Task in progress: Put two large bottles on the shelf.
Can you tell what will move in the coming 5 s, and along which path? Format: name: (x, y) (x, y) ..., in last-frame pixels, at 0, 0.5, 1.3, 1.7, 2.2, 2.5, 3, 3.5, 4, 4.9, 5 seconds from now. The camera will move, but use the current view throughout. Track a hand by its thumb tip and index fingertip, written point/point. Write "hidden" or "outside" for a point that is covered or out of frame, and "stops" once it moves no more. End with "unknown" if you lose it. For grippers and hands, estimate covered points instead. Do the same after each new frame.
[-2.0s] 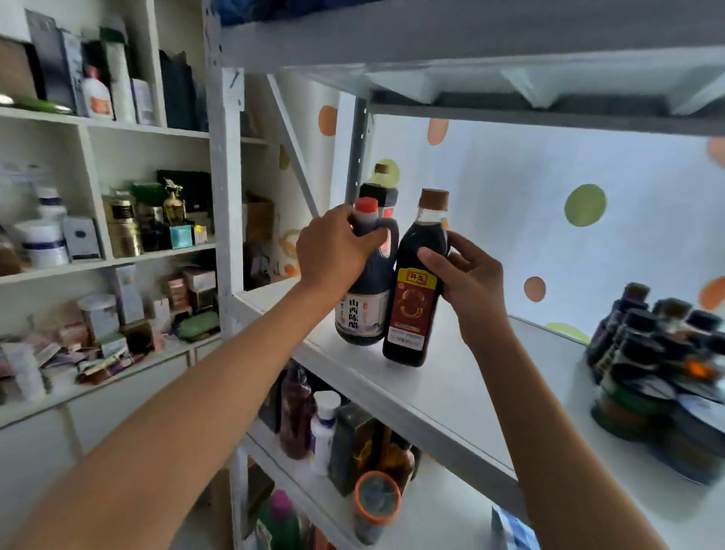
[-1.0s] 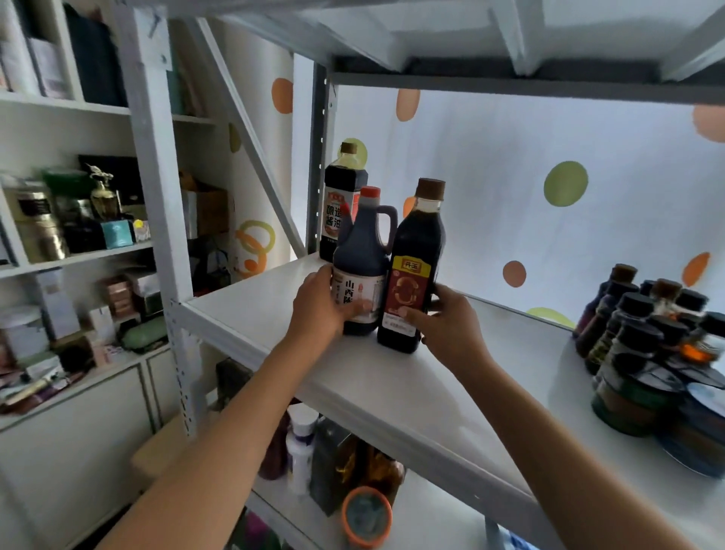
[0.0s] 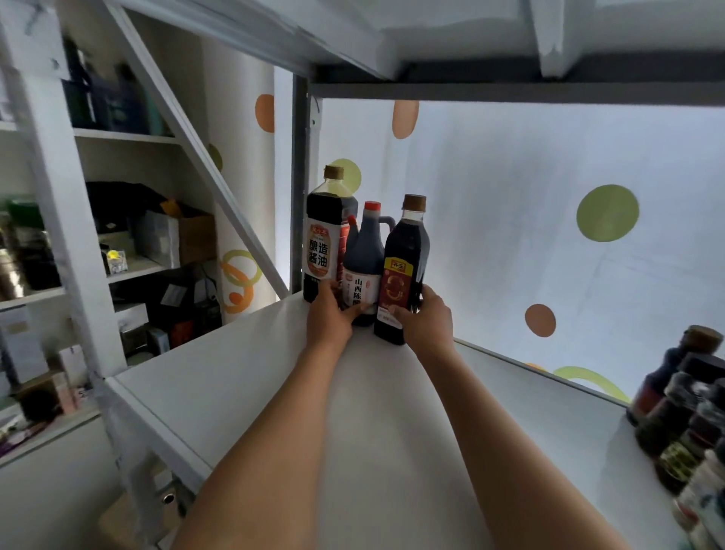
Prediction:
left hand: (367, 304)/(343, 288) (358, 301)/(344, 285) (341, 334)/(339, 328) (352, 394)/(340, 364) (350, 518)/(339, 454) outside unknown
right hand: (392, 307)/(406, 288) (400, 306)/(411, 283) (406, 341)/(418, 338) (396, 396)/(417, 374) (406, 523)/(421, 464) outside unknown

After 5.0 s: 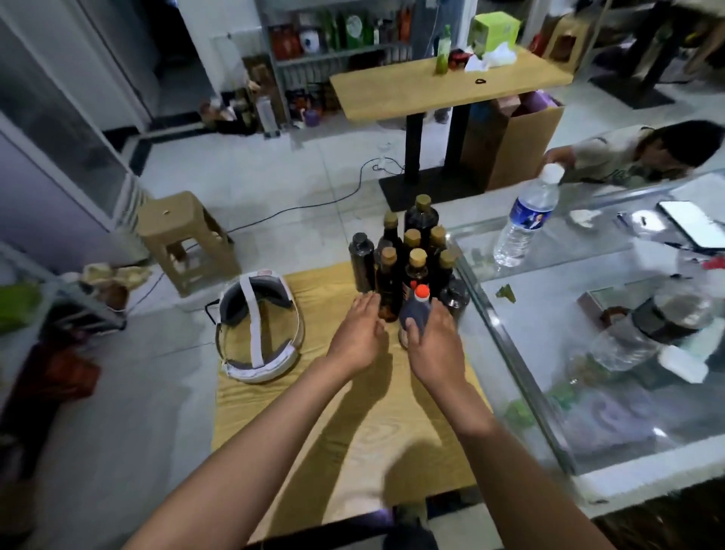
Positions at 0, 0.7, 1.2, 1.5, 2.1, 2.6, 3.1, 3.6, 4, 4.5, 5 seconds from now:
amber sesame oil bottle: (389, 285) (386, 295) (382, 349) (382, 396) outside hidden hidden hidden hidden hidden hidden
red-capped vinegar jug: (415, 315) (407, 324) (414, 366) (414, 421) outside hidden hidden hidden hidden hidden hidden
left hand: (380, 317)/(376, 288) (400, 281)/(391, 273) (393, 340)/(384, 332) (394, 393)/(390, 386) outside unknown
right hand: (412, 319)/(434, 300) (407, 303)/(410, 295) (403, 342)/(407, 349) (406, 404)/(413, 423) outside unknown

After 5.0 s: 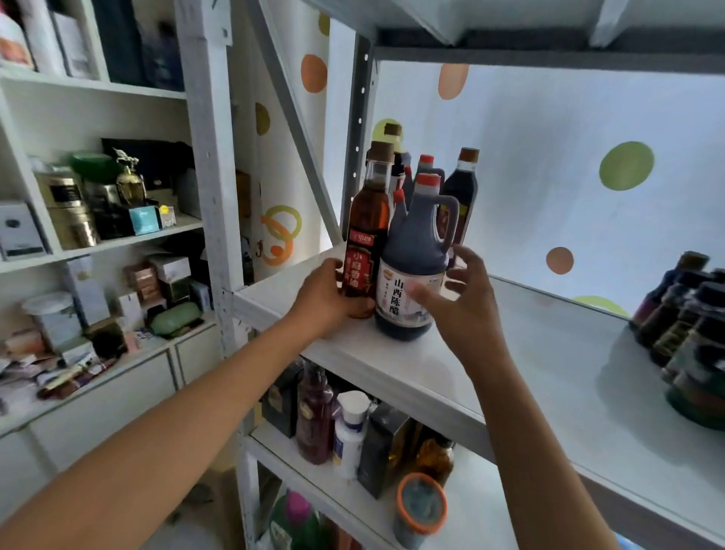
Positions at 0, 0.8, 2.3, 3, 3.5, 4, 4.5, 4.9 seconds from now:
amber sesame oil bottle: (366, 232) (363, 205) (372, 199) stops
red-capped vinegar jug: (413, 263) (398, 225) (399, 218) stops
left hand: (376, 305)/(347, 261) (364, 253)/(347, 232) (362, 296)/(355, 289) (387, 448)/(379, 386) outside unknown
right hand: (408, 282)/(448, 245) (390, 253)/(422, 213) (398, 293)/(403, 292) (416, 421)/(422, 370) outside unknown

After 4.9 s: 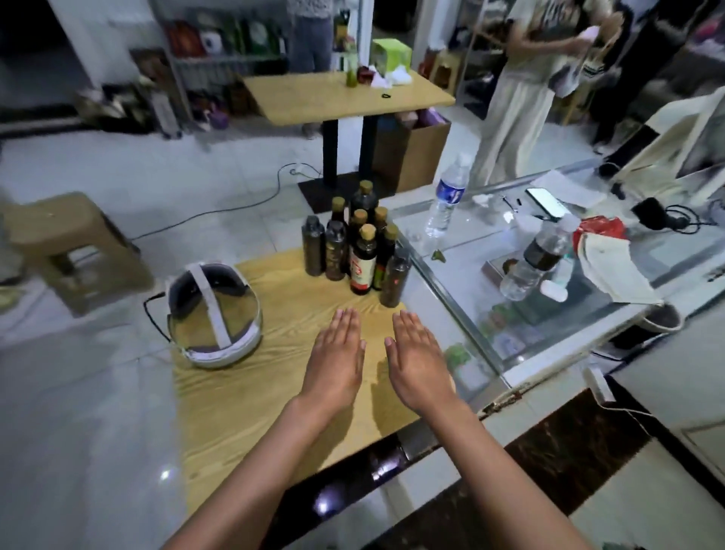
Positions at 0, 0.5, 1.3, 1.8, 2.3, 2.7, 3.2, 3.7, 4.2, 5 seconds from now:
gold-capped soy sauce bottle with white and red label: (364, 261) (364, 261) (361, 267) (373, 308) (438, 369) outside hidden hidden hidden hidden
black-capped dark bottle: (394, 278) (394, 278) (385, 284) (402, 313) (483, 379) outside hidden hidden hidden hidden
left hand: (363, 336)/(353, 304) (376, 269)/(365, 246) (375, 257)/(367, 247) (381, 282)/(373, 281) (477, 333)/(456, 325) outside unknown
right hand: (389, 334)/(397, 309) (396, 267)/(408, 250) (388, 276)/(389, 263) (406, 293)/(416, 278) (509, 349)/(513, 330) outside unknown

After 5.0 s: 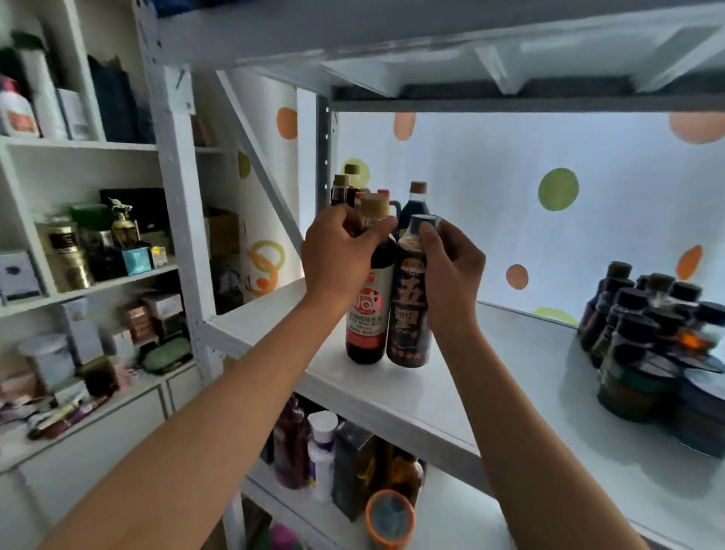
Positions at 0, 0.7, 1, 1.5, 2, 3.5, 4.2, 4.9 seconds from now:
gold-capped soy sauce bottle with white and red label: (369, 286) (371, 282) (360, 278) (308, 249) (313, 239) (318, 238) (318, 238) hidden
black-capped dark bottle: (412, 294) (413, 302) (401, 292) (391, 260) (394, 252) (393, 250) (393, 250) hidden
left hand: (395, 215)/(368, 225) (384, 328)/(362, 284) (372, 321)/(352, 284) (322, 285)/(300, 259) (323, 274)/(307, 251) (311, 327)/(309, 319) (319, 535)/(311, 469) unknown
right hand: (425, 227)/(412, 230) (403, 320)/(416, 287) (394, 327)/(408, 286) (389, 284)/(404, 258) (388, 277)/(408, 253) (398, 339)/(418, 330) (391, 480)/(402, 421) unknown

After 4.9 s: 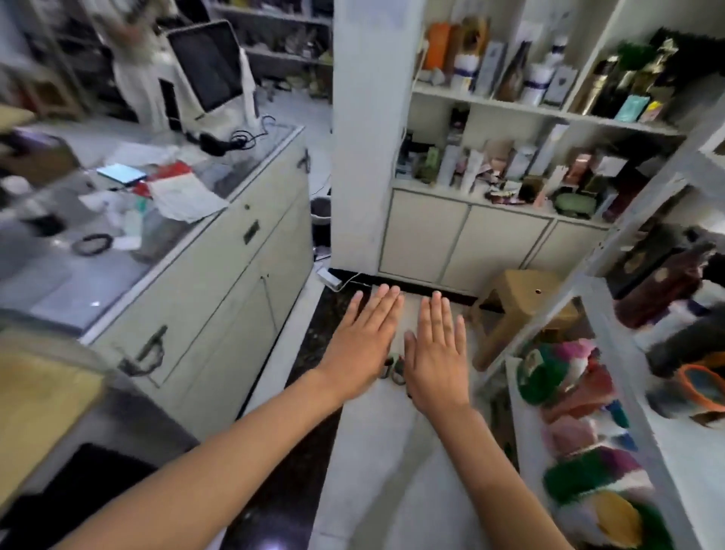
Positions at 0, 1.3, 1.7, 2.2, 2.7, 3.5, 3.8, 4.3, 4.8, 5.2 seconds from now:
black-capped dark bottle: hidden outside outside outside outside outside outside outside (146, 355) (345, 265)
black-capped dark bottle: hidden outside outside outside outside outside outside outside (191, 356) (383, 275)
left hand: (383, 342)/(396, 299) outside outside outside outside outside outside outside (152, 331)/(151, 320) (368, 227)/(366, 223)
right hand: (412, 331)/(428, 303) outside outside outside outside outside outside outside (168, 327)/(179, 315) (384, 231)/(389, 228)

